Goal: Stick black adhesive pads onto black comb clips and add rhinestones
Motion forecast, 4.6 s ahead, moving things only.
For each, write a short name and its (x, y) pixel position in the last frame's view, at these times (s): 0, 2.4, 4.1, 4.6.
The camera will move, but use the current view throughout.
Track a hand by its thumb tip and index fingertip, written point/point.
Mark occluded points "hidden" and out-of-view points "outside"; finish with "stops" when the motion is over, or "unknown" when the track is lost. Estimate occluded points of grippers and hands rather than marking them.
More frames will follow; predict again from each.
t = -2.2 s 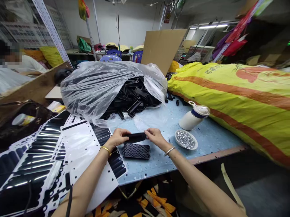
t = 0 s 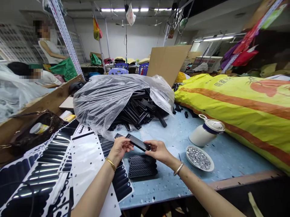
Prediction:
left hand: (132, 138)/(130, 141) (131, 155)/(131, 149) unknown

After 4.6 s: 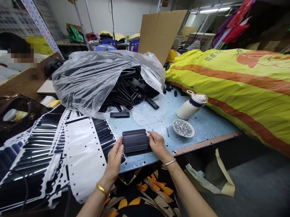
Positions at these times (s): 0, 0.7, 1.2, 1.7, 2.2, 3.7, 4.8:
pinch of silver rhinestones: hidden hidden hidden hidden (181, 126) (136, 134) (137, 135)
left hand: (122, 145)/(122, 137) (122, 144)/(121, 135) (96, 175)/(100, 162) (99, 163)/(102, 159) (110, 154)/(111, 151) (125, 138)/(129, 134) (125, 140)/(133, 135)

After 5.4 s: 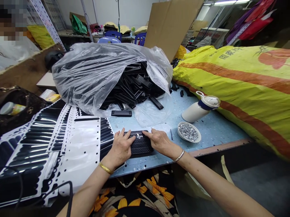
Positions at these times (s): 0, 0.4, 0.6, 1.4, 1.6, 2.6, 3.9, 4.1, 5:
left hand: (127, 144)/(136, 137) (126, 144)/(135, 137) (126, 144)/(135, 137) (127, 144)/(135, 137) (127, 144)/(135, 137) (127, 144)/(135, 137) (116, 142)/(126, 133) (115, 143)/(125, 133) (130, 144)/(138, 137)
right hand: (153, 137)/(142, 132) (156, 139)/(145, 132) (158, 138)/(146, 132) (159, 134)/(147, 132) (158, 135)/(146, 132) (155, 140)/(147, 135) (155, 139)/(145, 131) (155, 139)/(145, 131) (153, 144)/(141, 136)

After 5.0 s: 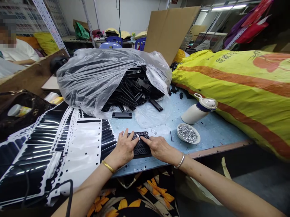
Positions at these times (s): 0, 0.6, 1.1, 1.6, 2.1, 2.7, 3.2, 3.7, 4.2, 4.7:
left hand: (130, 146)/(139, 138) (129, 146)/(138, 139) (129, 146)/(138, 138) (116, 147)/(127, 139) (114, 148)/(126, 139) (113, 150)/(125, 139) (116, 147)/(126, 139) (120, 146)/(124, 142) (132, 137)/(137, 135) (133, 135)/(136, 136)
right hand: (153, 145)/(141, 137) (155, 145)/(146, 137) (154, 146)/(146, 136) (154, 146)/(146, 136) (154, 146)/(146, 136) (155, 147)/(146, 136) (154, 146)/(146, 135) (153, 137)/(147, 134) (147, 137)/(145, 138) (144, 136)/(142, 138)

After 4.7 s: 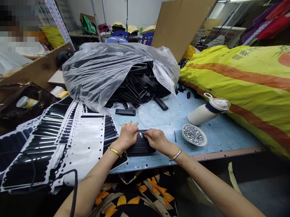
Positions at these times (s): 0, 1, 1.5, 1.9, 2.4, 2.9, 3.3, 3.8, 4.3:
left hand: (136, 133)/(139, 134) (124, 150)/(132, 142) (124, 150)/(132, 142) (124, 151)/(132, 142) (124, 150)/(132, 142) (123, 151)/(131, 141) (118, 149)/(128, 140) (118, 149)/(129, 141) (116, 146)/(130, 141)
right hand: (147, 135)/(145, 136) (159, 147)/(149, 139) (163, 150)/(151, 141) (161, 146)/(150, 141) (161, 145)/(151, 141) (159, 146)/(150, 141) (158, 146)/(150, 141) (159, 146)/(151, 141) (157, 146)/(150, 141)

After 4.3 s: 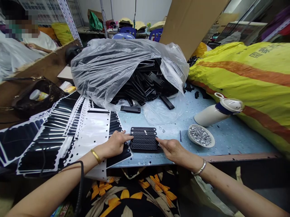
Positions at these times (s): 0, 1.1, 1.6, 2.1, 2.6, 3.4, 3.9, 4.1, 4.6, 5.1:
left hand: (121, 142)/(135, 138) (123, 144)/(133, 139) (122, 140)/(134, 139) (123, 144)/(134, 138) (120, 139)/(134, 138) (129, 137)/(135, 137) (134, 135)/(131, 140) (133, 135)/(131, 140) (142, 131)/(145, 132) (143, 131)/(144, 135)
right hand: (162, 144)/(154, 139) (161, 144)/(153, 139) (162, 143)/(155, 141) (161, 144)/(154, 139) (161, 143)/(154, 140) (160, 142)/(154, 140) (159, 142)/(153, 140) (160, 142)/(153, 140) (146, 133)/(148, 136) (148, 132)/(146, 136)

